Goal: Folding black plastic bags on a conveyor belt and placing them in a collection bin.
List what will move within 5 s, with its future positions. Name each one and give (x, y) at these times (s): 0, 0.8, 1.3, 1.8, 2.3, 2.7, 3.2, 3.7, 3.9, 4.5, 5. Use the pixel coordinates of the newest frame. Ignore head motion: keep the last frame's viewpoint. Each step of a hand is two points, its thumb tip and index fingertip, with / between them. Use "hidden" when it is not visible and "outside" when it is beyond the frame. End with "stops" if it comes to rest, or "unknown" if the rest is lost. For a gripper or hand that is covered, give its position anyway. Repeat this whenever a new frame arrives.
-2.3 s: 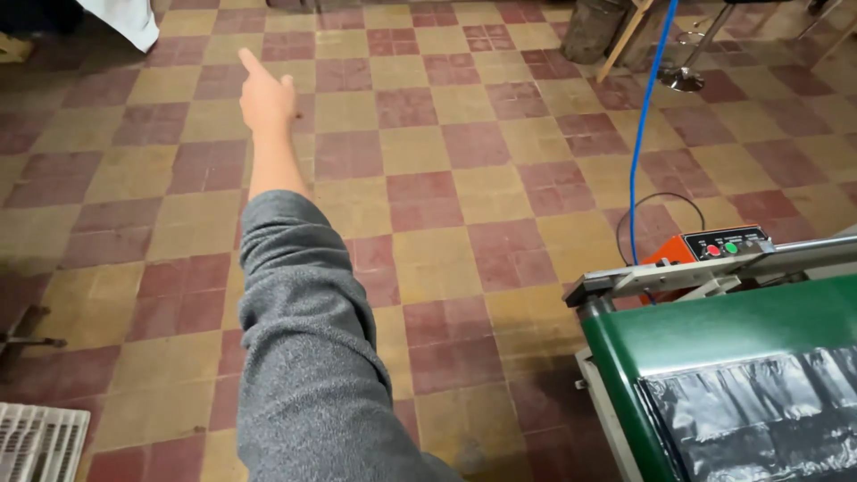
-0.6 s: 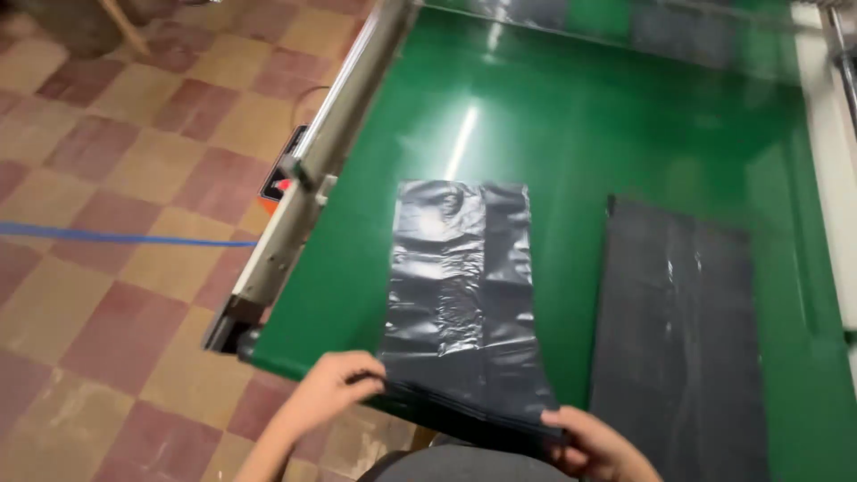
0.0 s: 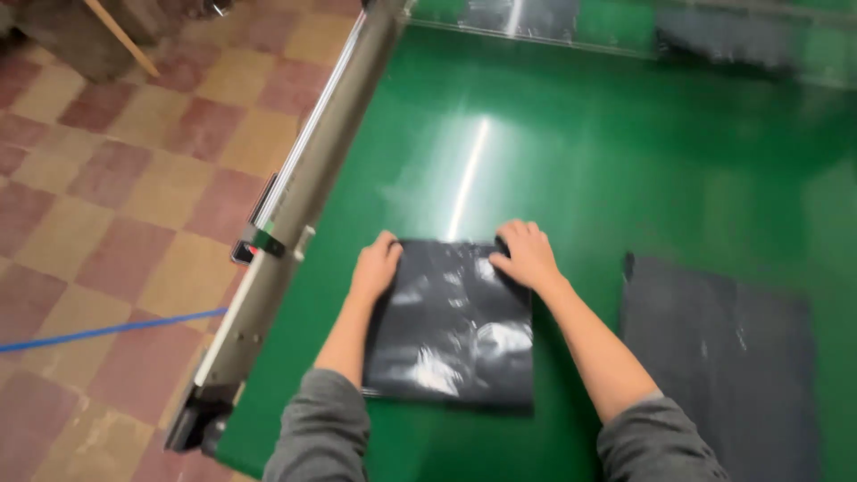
glossy black plastic bag: (450, 321) (461, 305) (453, 318) (438, 354) (470, 378) (476, 387) (487, 364) stops
matte black plastic bag: (723, 368) (723, 368) (723, 368) (723, 368) (723, 368) (723, 368) (691, 393) (635, 358) (606, 333) (612, 358) (620, 371)
left hand: (400, 248)/(395, 243) (409, 233)/(400, 231) (408, 275)/(431, 286) (392, 376)/(379, 340) (459, 361)/(460, 374) (457, 355)/(442, 343) outside (624, 359)/(616, 352) (591, 265)/(581, 259) (568, 299)/(594, 311) (609, 413)/(611, 377)
right hand: (495, 259)/(502, 236) (496, 252)/(503, 230) (497, 270)/(495, 266) (492, 384)/(488, 373) (461, 421)/(457, 400) (521, 422)/(514, 408) outside (782, 411)/(788, 396) (712, 298)/(719, 285) (702, 327)/(703, 309) (712, 452)/(711, 430)

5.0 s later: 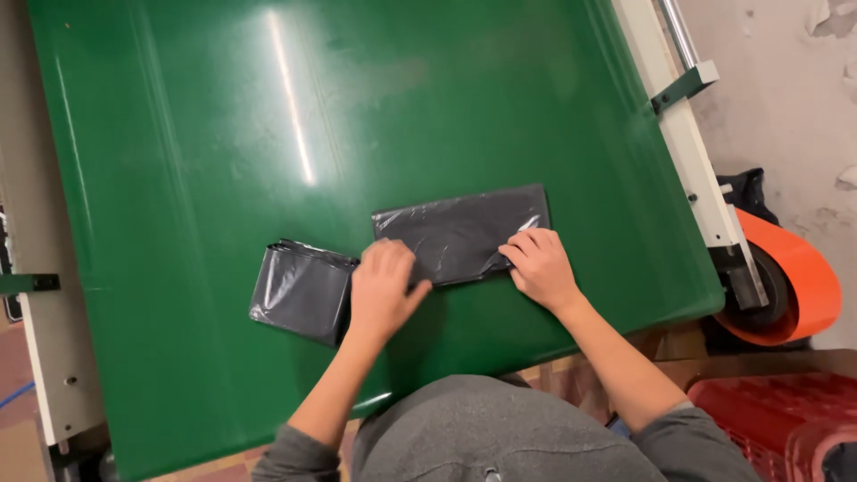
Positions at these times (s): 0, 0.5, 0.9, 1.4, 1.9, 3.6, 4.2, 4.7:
glossy black plastic bag: (303, 291) (303, 291) (303, 291) (303, 291) (339, 276) outside hidden hidden
matte black plastic bag: (462, 237) (489, 248) (501, 250) (428, 263) (361, 266) outside outside hidden
glossy black plastic bag: hidden hidden hidden hidden hidden (431, 108) (431, 108) (323, 241)
left hand: (421, 280)/(405, 250) (457, 305)/(448, 302) (478, 226)/(455, 222) (387, 276)/(372, 267) (334, 243)/(313, 228) (414, 431)/(408, 417) (366, 415)/(351, 391) (346, 436)/(330, 403)
right hand: (513, 265)/(503, 248) (453, 315)/(448, 287) (528, 272)/(515, 262) (448, 275)/(461, 247) (376, 272)/(404, 224) outside (585, 409)/(598, 404) (390, 420)/(366, 384)

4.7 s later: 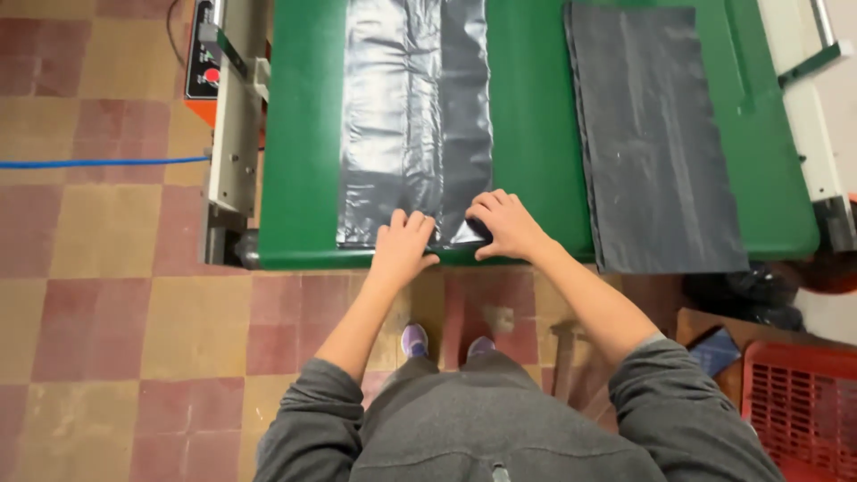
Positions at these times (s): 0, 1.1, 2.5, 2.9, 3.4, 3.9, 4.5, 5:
glossy black plastic bag: (415, 120) (424, 148) (440, 128) (461, 160) (482, 142) (473, 123) stops
matte black plastic bag: (649, 137) (649, 137) (649, 137) (649, 137) (649, 137) (655, 99) (598, 109) (618, 100)
left hand: (433, 262)/(430, 224) (370, 51)/(356, 52) (388, 161)/(387, 159) (443, 142)/(443, 150) (505, 173)/(499, 135) (621, 222)/(634, 213) (548, 42)/(532, 38) (533, 63)/(560, 76)
right hand: (478, 254)/(467, 212) (493, 35)/(496, 34) (459, 154)/(452, 129) (476, 183)/(468, 182) (555, 224)/(557, 205) (739, 232)/(733, 210) (642, 39)/(649, 20) (689, 64)/(692, 51)

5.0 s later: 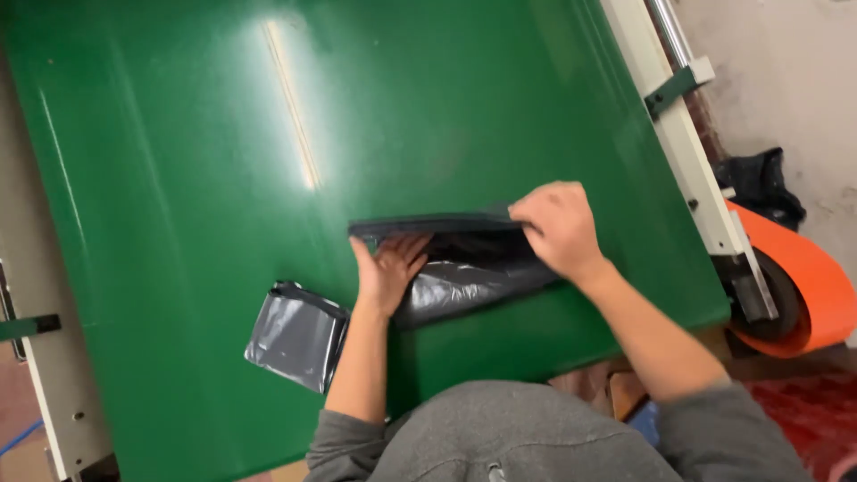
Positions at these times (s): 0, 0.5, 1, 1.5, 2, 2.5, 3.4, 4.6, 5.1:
glossy black plastic bag: (297, 336) (297, 336) (297, 336) (297, 336) (338, 339) (371, 384) hidden hidden hidden
matte black plastic bag: (462, 261) (467, 256) (503, 269) (541, 286) (363, 317) (367, 348) (785, 361) hidden hidden
left hand: (361, 230)/(406, 220) (427, 322)/(421, 299) (469, 238)/(473, 276) (491, 298)/(485, 291) (326, 311)/(298, 296) (350, 372)/(350, 354) outside outside outside
right hand: (525, 222)/(518, 216) (525, 293)/(514, 273) (523, 312)/(517, 303) (543, 306)/(548, 295) (373, 329)/(380, 304) (370, 397)/(381, 333) (754, 362)/(752, 383) unknown

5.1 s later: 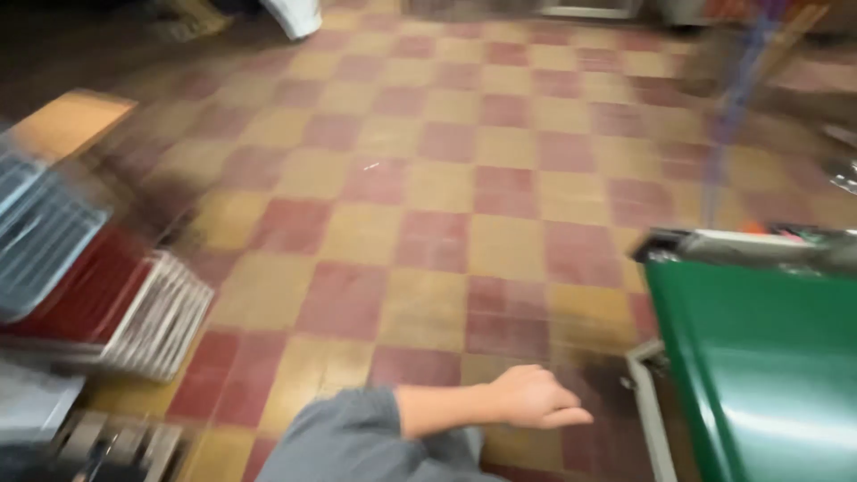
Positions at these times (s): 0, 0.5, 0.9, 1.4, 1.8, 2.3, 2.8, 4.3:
left hand: (584, 417)/(566, 416) (639, 404)/(629, 385) (671, 406)/(735, 394) (675, 350)/(688, 350) outside/(853, 336) outside (846, 315)/outside outside

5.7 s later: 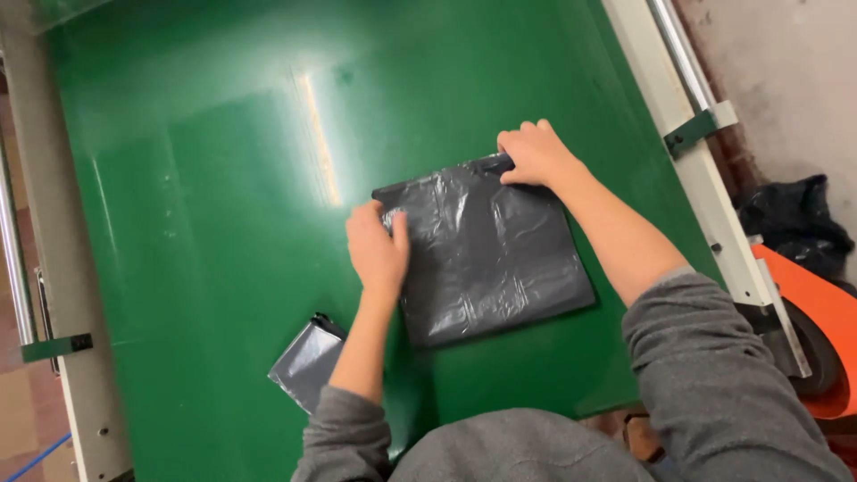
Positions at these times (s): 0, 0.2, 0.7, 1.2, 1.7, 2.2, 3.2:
glossy black plastic bag: (308, 364) (308, 364) (308, 364) (308, 364) (308, 364) (308, 364) (350, 366)
matte black plastic bag: (485, 250) (484, 259) (471, 284) (502, 287) (513, 275) (544, 271) (383, 348)
left hand: (408, 219)/(392, 214) (423, 252)/(446, 243) (396, 300)/(385, 282) (474, 360)/(472, 350) (484, 262)/(464, 258) (483, 332)/(475, 318) (346, 343)/(319, 315)
right hand: (505, 183)/(506, 156) (498, 189)/(496, 174) (548, 313)/(537, 303) (482, 369)/(470, 352) (537, 302)/(531, 294) (540, 312)/(550, 300) (377, 385)/(411, 341)

